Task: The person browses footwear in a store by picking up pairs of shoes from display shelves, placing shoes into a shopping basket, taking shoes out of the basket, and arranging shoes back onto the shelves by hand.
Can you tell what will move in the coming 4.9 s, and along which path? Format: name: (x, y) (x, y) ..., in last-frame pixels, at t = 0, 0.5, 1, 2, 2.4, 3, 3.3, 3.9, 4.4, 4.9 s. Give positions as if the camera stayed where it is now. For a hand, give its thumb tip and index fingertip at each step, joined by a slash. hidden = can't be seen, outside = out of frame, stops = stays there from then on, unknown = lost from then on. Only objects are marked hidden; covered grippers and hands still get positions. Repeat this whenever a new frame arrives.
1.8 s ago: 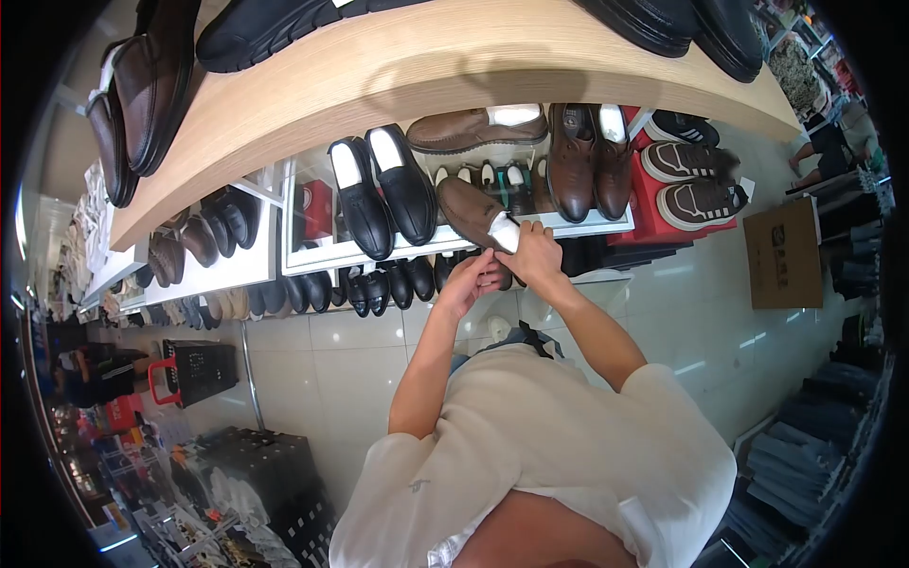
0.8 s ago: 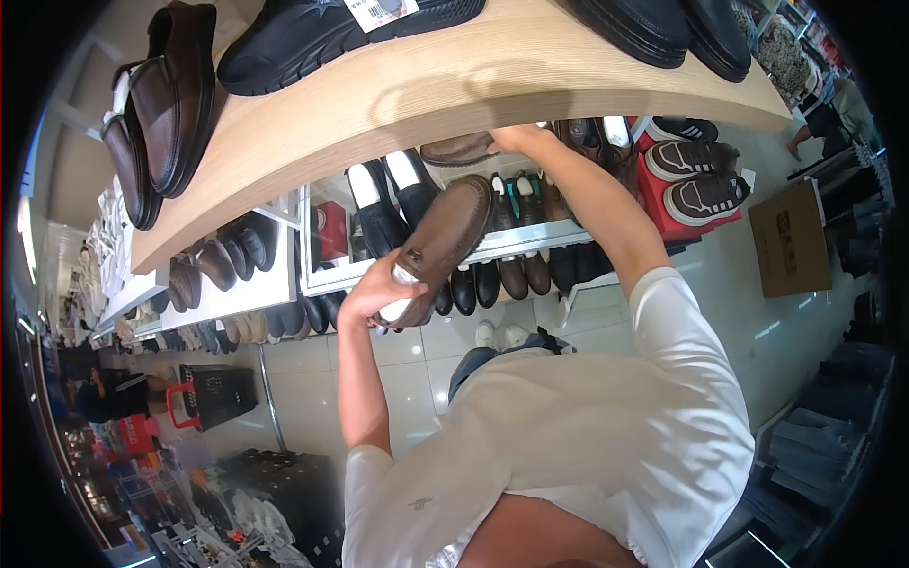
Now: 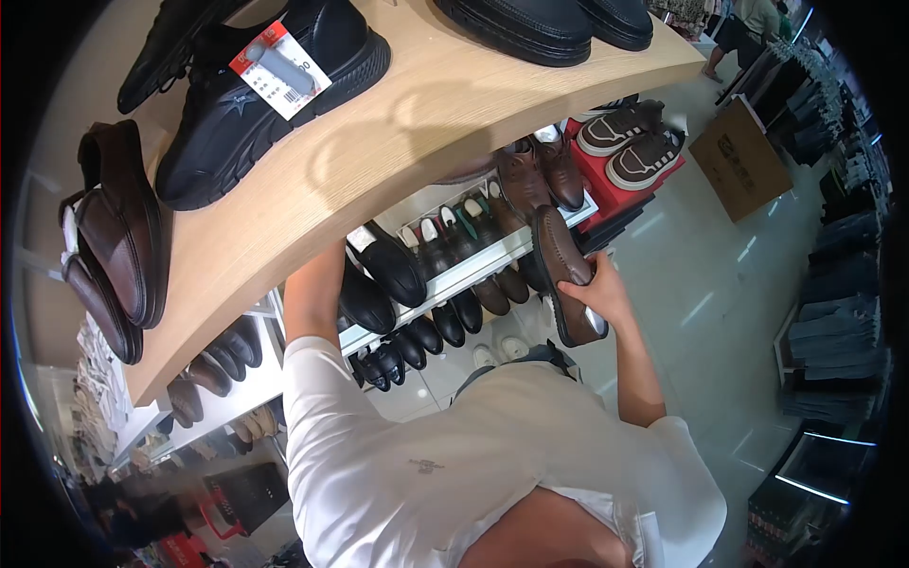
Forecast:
brown leather loafer: (567, 274) (529, 275) (468, 281) (450, 224) (446, 223) (461, 227) stops
brown leather loafer: (466, 170) (466, 170) (466, 170) (466, 170) (466, 170) (466, 170) (466, 170) (466, 170) (466, 170) (365, 221)
black leather loafer: (362, 295) (362, 295) (362, 295) (362, 295) (362, 295) (345, 288) (322, 301) (269, 332) (253, 343) (257, 343)
black leather loafer: (389, 264) (389, 264) (389, 264) (389, 264) (389, 264) (389, 264) (372, 266) (364, 270) stops
left hand: (391, 189)/(382, 168) (411, 175)/(395, 156) (439, 301)/(435, 280) (439, 329)/(455, 330) (453, 343)/(456, 349) (386, 303)/(336, 318) (384, 304)/(335, 310) (380, 307)/(330, 308) stops
right hand: (563, 286)/(591, 261) (522, 274)/(540, 260) (490, 262)/(489, 272) (468, 248)/(468, 206) (463, 243)/(464, 199) (426, 289)/(425, 258) (401, 298)/(408, 250) (380, 260)/(403, 248) (421, 165)/(429, 149) (371, 169)/(370, 152)

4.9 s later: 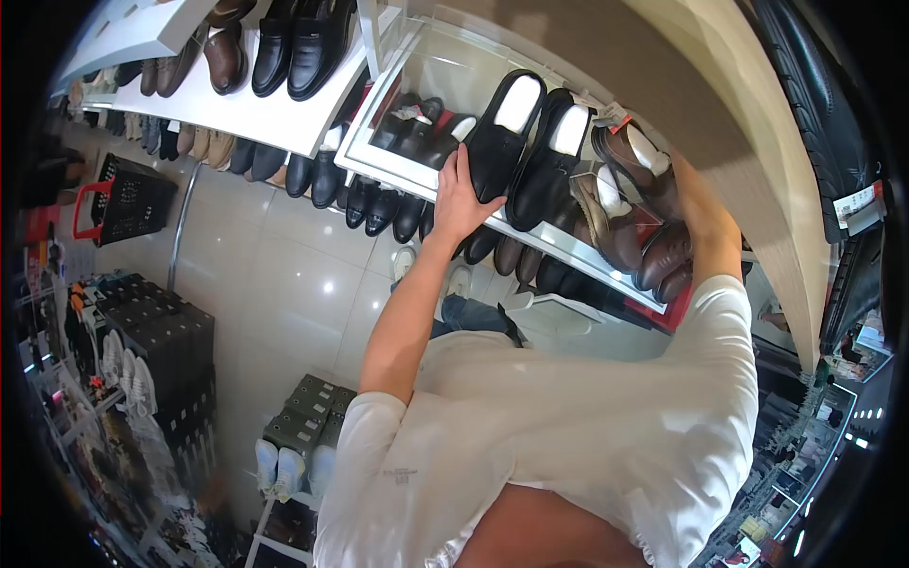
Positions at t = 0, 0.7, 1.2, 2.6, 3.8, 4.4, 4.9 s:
black leather loafer: (503, 136) (506, 138) (508, 138) (478, 178) (429, 129) (453, 141) (436, 124)
black leather loafer: (548, 160) (548, 160) (548, 160) (540, 201) (529, 166) (538, 218) (546, 212)
left hand: (500, 200)/(460, 144) (501, 199)/(462, 143) (502, 197)/(460, 143) (489, 202)/(442, 161) (444, 179)/(397, 160) (465, 191)/(419, 170) (443, 165)/(397, 153)
right hand: (618, 106)/(629, 96) (692, 165)/(702, 154) (686, 156)/(693, 149) (520, 194)/(557, 191) (495, 197)/(553, 189) (529, 256)/(567, 222) (535, 251)/(569, 212)

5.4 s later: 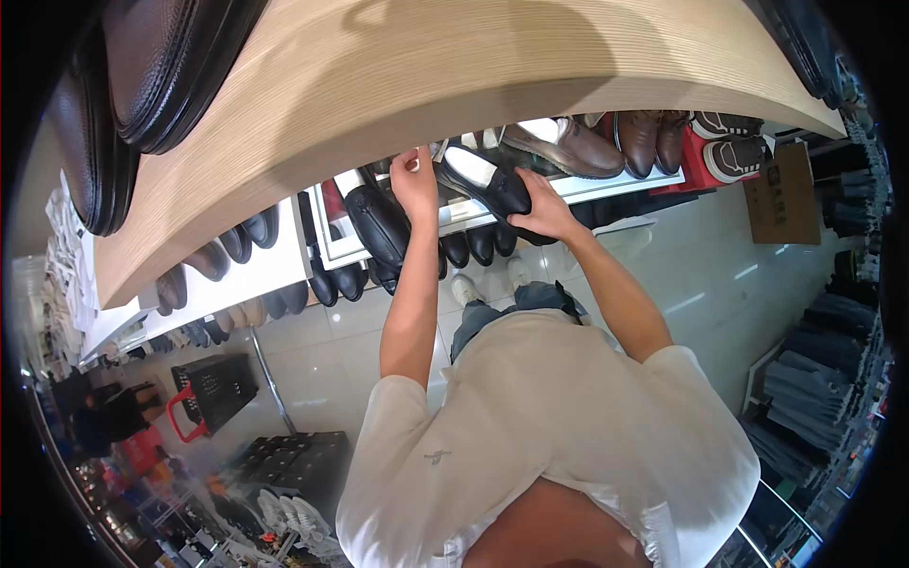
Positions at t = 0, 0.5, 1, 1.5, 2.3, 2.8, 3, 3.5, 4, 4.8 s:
black leather loafer: (374, 219) (374, 219) (374, 219) (374, 219) (418, 170) (430, 164) (430, 167) (434, 183) (428, 173) (420, 162)
black leather loafer: (487, 185) (490, 185) (492, 186) (491, 188) (488, 174) (473, 160) (473, 162) (464, 181) (483, 175) (475, 145)
left hand: (427, 151)/(411, 149) (391, 117)/(406, 116) (407, 98)/(406, 93) (401, 124)/(395, 125) (440, 171)/(388, 159) (443, 162)/(391, 146) (448, 161)/(390, 150) (450, 164)/(394, 152) (458, 171)/(391, 167) (510, 195)/(464, 165)

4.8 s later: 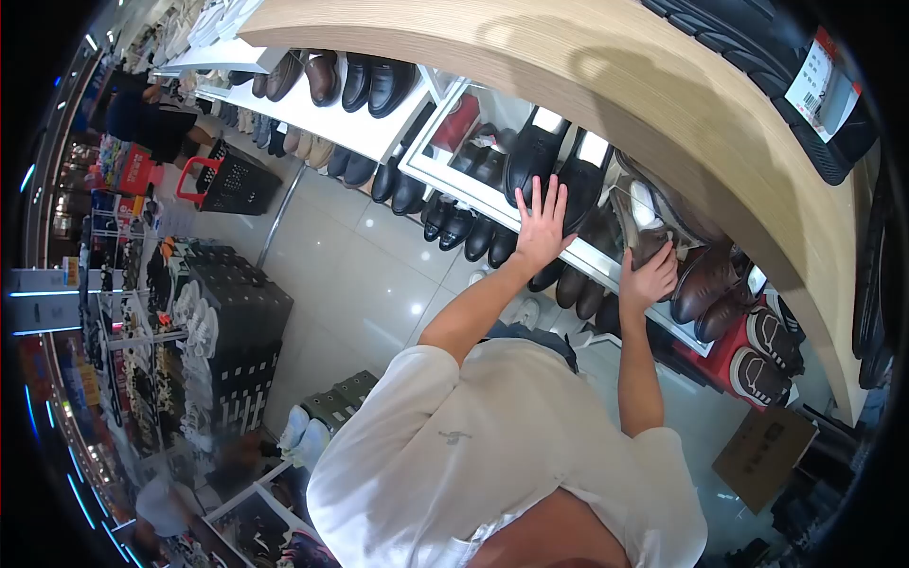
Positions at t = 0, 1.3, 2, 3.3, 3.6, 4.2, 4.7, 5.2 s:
black shopping basket with red handle: (237, 182) (237, 182) (237, 182) (234, 185) (236, 189) (244, 208) (256, 226) (273, 242)
left hand: (574, 238)/(562, 186) (342, 353)/(345, 359) (210, 236)/(199, 239) (209, 198)/(210, 205) (207, 207)/(206, 215) (234, 250)/(231, 251) (242, 268)/(238, 270) (262, 282)/(258, 283)
right hand: (630, 249)/(671, 242) (391, 258)/(395, 241) (346, 229)/(354, 231) (210, 196)/(213, 193) (214, 211)/(217, 209) (228, 238)/(230, 234) (241, 263)/(242, 258) (260, 278)/(263, 275)

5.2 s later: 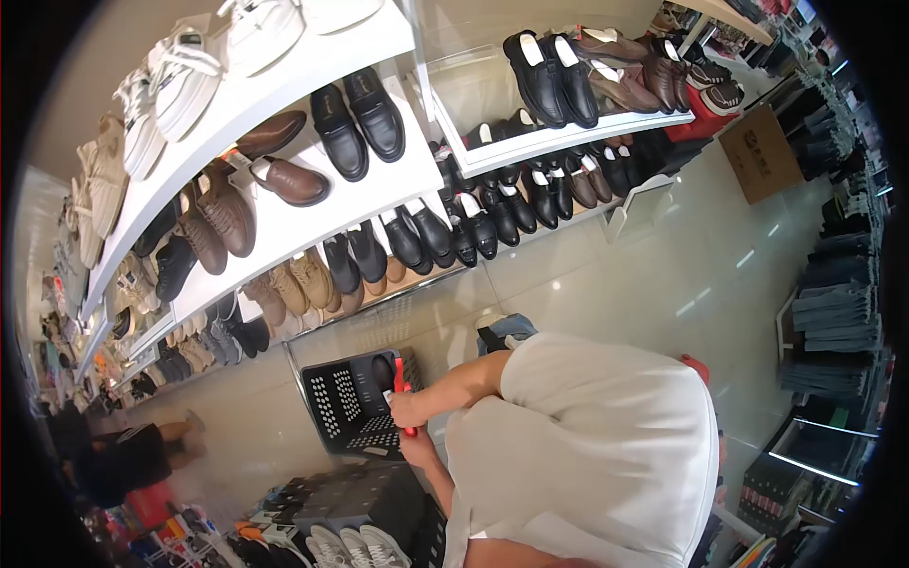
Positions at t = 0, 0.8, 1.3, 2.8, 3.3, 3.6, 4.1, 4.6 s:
black shopping basket with red handle: (358, 403) (454, 377) (508, 354) (501, 358) (491, 355) stops
dark brown slip-on shoe: (334, 379) (334, 379) (334, 379) (334, 379) (492, 352) (494, 354) (502, 354) (489, 367)
dark brown slip-on shoe with tag: (382, 376) (382, 376) (382, 376) (382, 376) (480, 338) (479, 340) (476, 328) (474, 329)
left hand: (416, 423)/(410, 430) (537, 374)/(533, 382) (591, 392)/(584, 395) (541, 359)/(530, 375) (509, 343)/(493, 356) (511, 340)/(495, 351) (508, 347)/(508, 352) (500, 356)/(505, 360)
right hand: (406, 424)/(406, 419) (533, 364)/(527, 364) (614, 357)/(596, 362) (531, 316)/(525, 312) (504, 316)/(490, 318) (493, 332)/(482, 343) (485, 327)/(484, 329) (493, 319)/(488, 317)

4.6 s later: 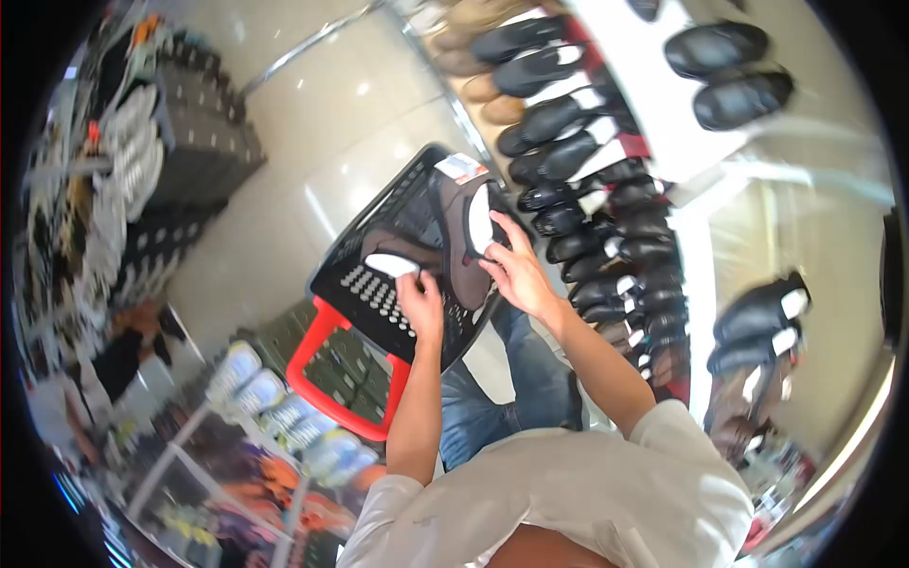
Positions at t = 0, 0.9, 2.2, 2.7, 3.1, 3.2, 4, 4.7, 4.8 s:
dark brown slip-on shoe: (403, 257) (651, 283) (679, 244) (660, 245) (660, 246) (659, 248) (740, 264) (756, 240) (755, 246)
dark brown slip-on shoe with tag: (467, 234) (800, 344) (825, 252) (814, 243) (806, 236) (806, 229) hidden hidden hidden
left hand: (422, 272)/(417, 278) (681, 267)/(656, 291) (713, 218)/(685, 234) (695, 219)/(665, 236) (695, 220)/(667, 235) (694, 220)/(667, 237) (756, 283)/(757, 270) (769, 252)/(775, 245) (767, 258)/(773, 249)
right hand: (486, 262)/(490, 255) (785, 357)/(793, 355) (835, 243)/(833, 242) (830, 219)/(828, 221) (827, 207)/(826, 211) (826, 205)/(825, 209) (781, 298)/(786, 288) (715, 370)/(724, 368) (712, 368)/(719, 365)

